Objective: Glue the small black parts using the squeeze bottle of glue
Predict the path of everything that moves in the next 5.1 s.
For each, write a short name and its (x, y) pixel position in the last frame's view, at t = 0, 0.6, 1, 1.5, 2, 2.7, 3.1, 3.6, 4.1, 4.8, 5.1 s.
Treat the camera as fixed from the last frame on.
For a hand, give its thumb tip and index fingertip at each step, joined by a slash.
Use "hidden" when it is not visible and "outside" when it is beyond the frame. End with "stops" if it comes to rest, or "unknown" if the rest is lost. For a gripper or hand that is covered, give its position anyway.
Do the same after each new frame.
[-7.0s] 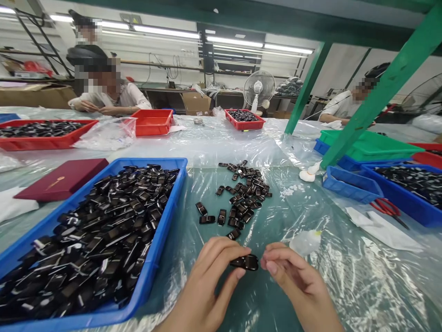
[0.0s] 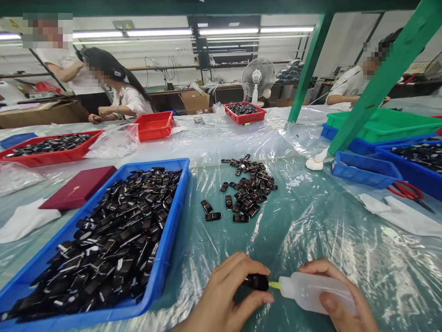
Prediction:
translucent squeeze glue bottle: hidden (317, 267) (307, 255) (304, 255) (301, 253) (302, 255) (312, 249) (315, 249) (318, 248) (318, 251) (321, 253)
small black plastic part: (256, 281) (257, 286) (257, 286) (256, 287) (257, 286) (255, 284) (259, 265) (257, 266) (259, 271) stops
left hand: (278, 299)/(272, 276) (280, 300)/(266, 287) (279, 300)/(263, 287) (278, 301)/(263, 290) (278, 300)/(263, 290) (277, 294)/(265, 290) (261, 275)/(270, 260) (261, 274)/(264, 257) (264, 279)/(264, 259) (264, 283)/(263, 263) (262, 282)/(263, 261)

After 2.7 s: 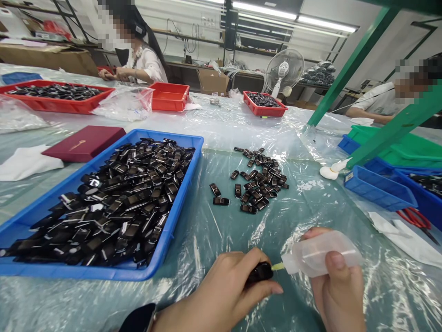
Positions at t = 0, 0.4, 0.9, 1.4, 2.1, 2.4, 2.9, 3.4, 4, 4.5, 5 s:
translucent squeeze glue bottle: (322, 255) (330, 251) (335, 252) (335, 251) (337, 254) (336, 256) (334, 254) (336, 245) (316, 238) stops
small black plastic part: (260, 272) (267, 255) (267, 256) (269, 261) (270, 263) (269, 263) (266, 259) (249, 229) (252, 235) (262, 251) (258, 244)
left hand: (285, 287)/(268, 279) (269, 265)/(278, 253) (270, 264)/(275, 248) (274, 270)/(276, 250) (274, 274)/(275, 254) (271, 272)/(276, 252) (269, 267)/(273, 248) (248, 233)/(258, 223) (250, 239)/(260, 230) (259, 256)/(271, 244) (256, 250)/(266, 238)
right hand: (328, 242)/(310, 238) (336, 242)/(321, 237) (344, 244)/(318, 238) (349, 246)/(318, 236) (354, 249)/(320, 238) (348, 248)/(329, 230) (361, 255)/(325, 235) (337, 246)/(331, 230) (273, 267)/(264, 251) (281, 251)/(273, 256) (279, 246)/(267, 248)

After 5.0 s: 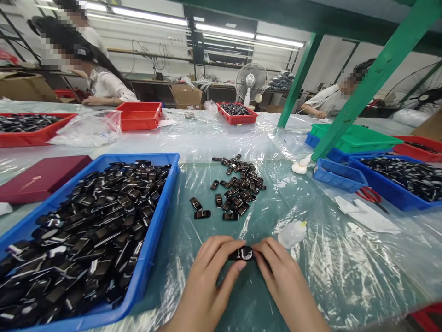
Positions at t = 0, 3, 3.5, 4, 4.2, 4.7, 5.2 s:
translucent squeeze glue bottle: (292, 233) hidden hidden hidden (304, 258) (308, 257) (309, 257)
small black plastic part: (202, 214) (240, 249) (245, 254) (247, 266) (244, 267) (242, 272) (242, 275)
left hand: (238, 260)/(246, 246) (236, 254)/(247, 251) (244, 264)/(255, 251) (257, 279)/(259, 257) (260, 283)/(254, 259) (261, 287)/(256, 265) (264, 290)/(257, 269)

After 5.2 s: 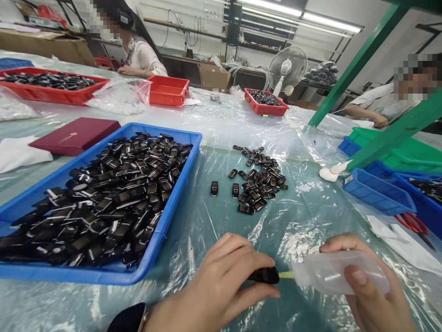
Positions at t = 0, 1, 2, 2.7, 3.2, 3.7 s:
translucent squeeze glue bottle: (338, 273) (343, 281) (347, 288) (344, 283) (341, 280) (319, 244)
small black plastic part: (264, 275) (269, 264) (274, 273) (276, 278) (270, 266) (233, 225)
left hand: (279, 294)/(275, 270) (265, 271)/(278, 248) (273, 286)/(283, 262) (274, 289)/(285, 262) (265, 272)/(277, 252) (234, 230)/(243, 215)
right hand: (340, 259)/(325, 255) (353, 269)/(335, 258) (368, 284)/(339, 265) unknown

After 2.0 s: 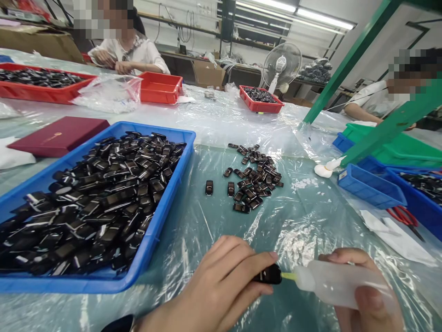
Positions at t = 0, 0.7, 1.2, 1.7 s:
translucent squeeze glue bottle: (342, 285) (339, 281) (336, 278) (315, 241)
small black plastic part: (269, 274) (271, 279) (264, 267) (226, 226)
left hand: (268, 287)/(278, 262) (269, 290)/(280, 263) (260, 274)/(272, 252) (228, 231)/(237, 215)

